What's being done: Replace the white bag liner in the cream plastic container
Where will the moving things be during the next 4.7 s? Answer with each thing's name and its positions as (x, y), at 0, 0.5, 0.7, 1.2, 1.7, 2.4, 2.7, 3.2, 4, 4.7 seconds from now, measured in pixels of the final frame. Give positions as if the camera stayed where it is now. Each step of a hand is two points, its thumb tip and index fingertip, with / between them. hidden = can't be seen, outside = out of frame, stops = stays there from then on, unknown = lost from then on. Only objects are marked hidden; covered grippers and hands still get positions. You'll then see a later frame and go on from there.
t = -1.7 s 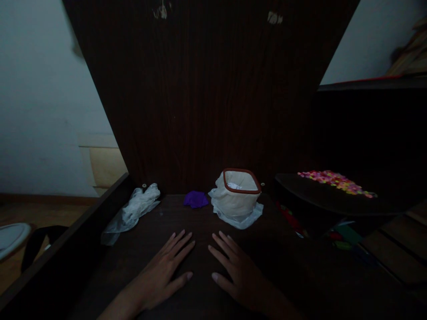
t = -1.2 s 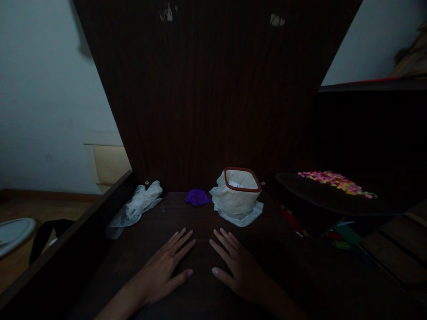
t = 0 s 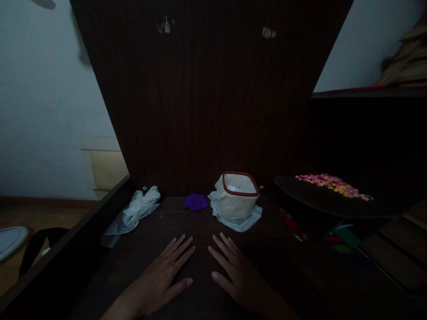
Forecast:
cream plastic container: (237, 201) (237, 201) (237, 201) (237, 201) (237, 201) (237, 201) (237, 201) (237, 201) (235, 202) (232, 216)
white bag liner with crumpled paper: (235, 206) (235, 206) (235, 206) (235, 206) (235, 206) (235, 206) (235, 206) (235, 206) (228, 207) (227, 221)
brown plastic rim ring: (240, 183) (240, 183) (240, 183) (240, 183) (240, 183) (240, 183) (240, 183) (240, 183) (240, 183) (237, 196)

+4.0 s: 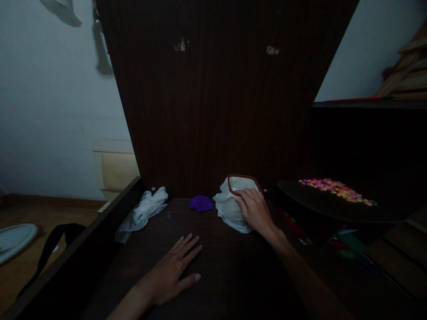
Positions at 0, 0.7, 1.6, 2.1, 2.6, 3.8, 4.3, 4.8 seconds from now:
cream plastic container: (240, 204) (238, 216) (218, 248) (208, 255) (206, 258) (209, 258) stops
white bag liner with crumpled paper: (234, 208) (233, 221) (216, 250) (208, 255) (206, 262) (211, 264) (212, 267) (213, 269)
brown plastic rim ring: (245, 186) (242, 197) (221, 235) (208, 244) (206, 245) (209, 243) (211, 236) (212, 234)
right hand: (237, 196)/(234, 194) (235, 210)/(231, 212) (208, 260)/(204, 266) (187, 274)/(190, 279) (196, 281)/(194, 240) (219, 293)/(209, 222) (217, 277)/(212, 222) (218, 265)/(218, 222)

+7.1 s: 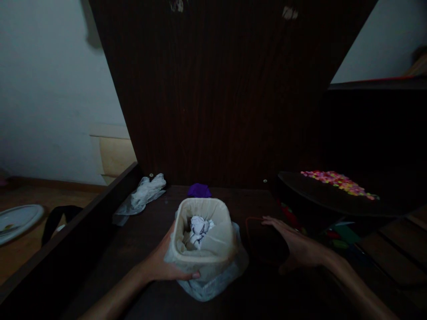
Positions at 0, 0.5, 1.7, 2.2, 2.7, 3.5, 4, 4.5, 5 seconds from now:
cream plastic container: hidden (203, 243) (202, 253) stops
white bag liner with crumpled paper: hidden (205, 248) (209, 242) (216, 238) (215, 239) (217, 236) (214, 234) (201, 218) (203, 199)
right hand: (284, 276)/(261, 225) (281, 275)/(257, 223) (243, 241)/(227, 237) (245, 252)/(236, 231) (235, 253)/(230, 223) (241, 247)/(242, 219) (246, 240)/(249, 215) (258, 203)/(255, 190) (265, 165)/(261, 171)

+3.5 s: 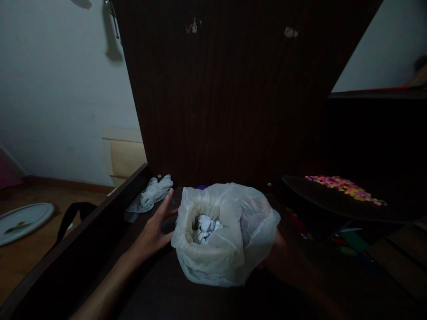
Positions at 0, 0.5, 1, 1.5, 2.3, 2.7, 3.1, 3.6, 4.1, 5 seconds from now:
white bag liner with crumpled paper: (223, 234) (221, 232) (210, 214) (210, 198) (207, 215) (205, 213) (205, 204) (213, 198) (227, 189) (234, 197)
left hand: (182, 231)/(167, 195) (173, 223)/(172, 197) (153, 197)/(171, 194) (160, 170)/(163, 178) (172, 203)/(165, 207) (178, 204)/(180, 220) (194, 181)/(195, 171) (226, 188)/(224, 173) (236, 200)/(247, 190) (235, 207)/(241, 185)
right hand: (247, 246)/(247, 219) (251, 239)/(254, 216) (263, 202)/(260, 190) (270, 167)/(266, 173) (243, 189)/(245, 200) (232, 187)/(224, 179) (225, 184)/(214, 183) (236, 186)/(228, 194) (218, 206)/(217, 174) (269, 169)/(256, 169)

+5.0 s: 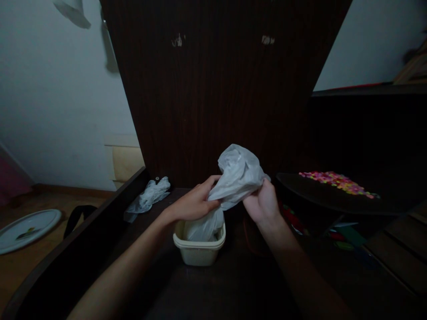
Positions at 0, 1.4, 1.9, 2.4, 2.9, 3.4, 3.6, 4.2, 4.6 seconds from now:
white bag liner with crumpled paper: (222, 194) (212, 213) (211, 211) (210, 212) (209, 220) (211, 215) (210, 214) (209, 218) (208, 220)
left hand: (222, 203)/(228, 183) (217, 205)/(219, 208) (210, 210)/(216, 211) (225, 205)/(225, 201) (228, 201)/(226, 199) (227, 201)/(220, 211) (227, 199)/(216, 212) (219, 204)/(215, 211) (222, 204)/(215, 214)
right hand: (253, 167)/(243, 167) (236, 203)/(238, 205) (253, 194)/(239, 194) (242, 191)/(238, 194) (232, 201)/(222, 195) (252, 194)/(245, 197) (250, 190)/(246, 194) (226, 196)/(213, 195) (216, 195)/(228, 207)

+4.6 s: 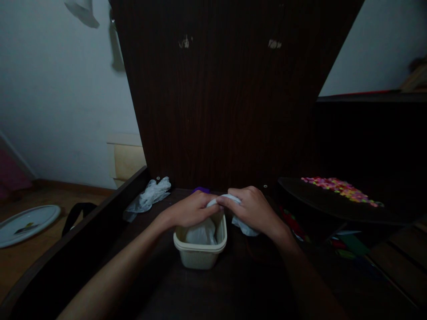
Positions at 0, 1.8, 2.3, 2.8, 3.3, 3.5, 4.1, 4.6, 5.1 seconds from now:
white bag liner with crumpled paper: (209, 222) (228, 230) (226, 220) (220, 214) (211, 213) (210, 211) (216, 209) (211, 214) (206, 221)
left hand: (223, 207)/(216, 217) (231, 216)/(218, 220) (236, 211)/(228, 214) (239, 222)/(239, 212) (238, 228)/(241, 235) (239, 226)/(243, 236) (234, 223)/(227, 234) (218, 215)/(199, 219) (209, 214)/(189, 215)
right hand: (217, 197)/(230, 210) (212, 198)/(214, 200) (216, 188)/(215, 199) (214, 196)/(214, 202) (217, 195)/(219, 197) (214, 199)/(216, 201) (221, 194)/(223, 183) (215, 204)/(222, 193) (215, 217)/(223, 209)

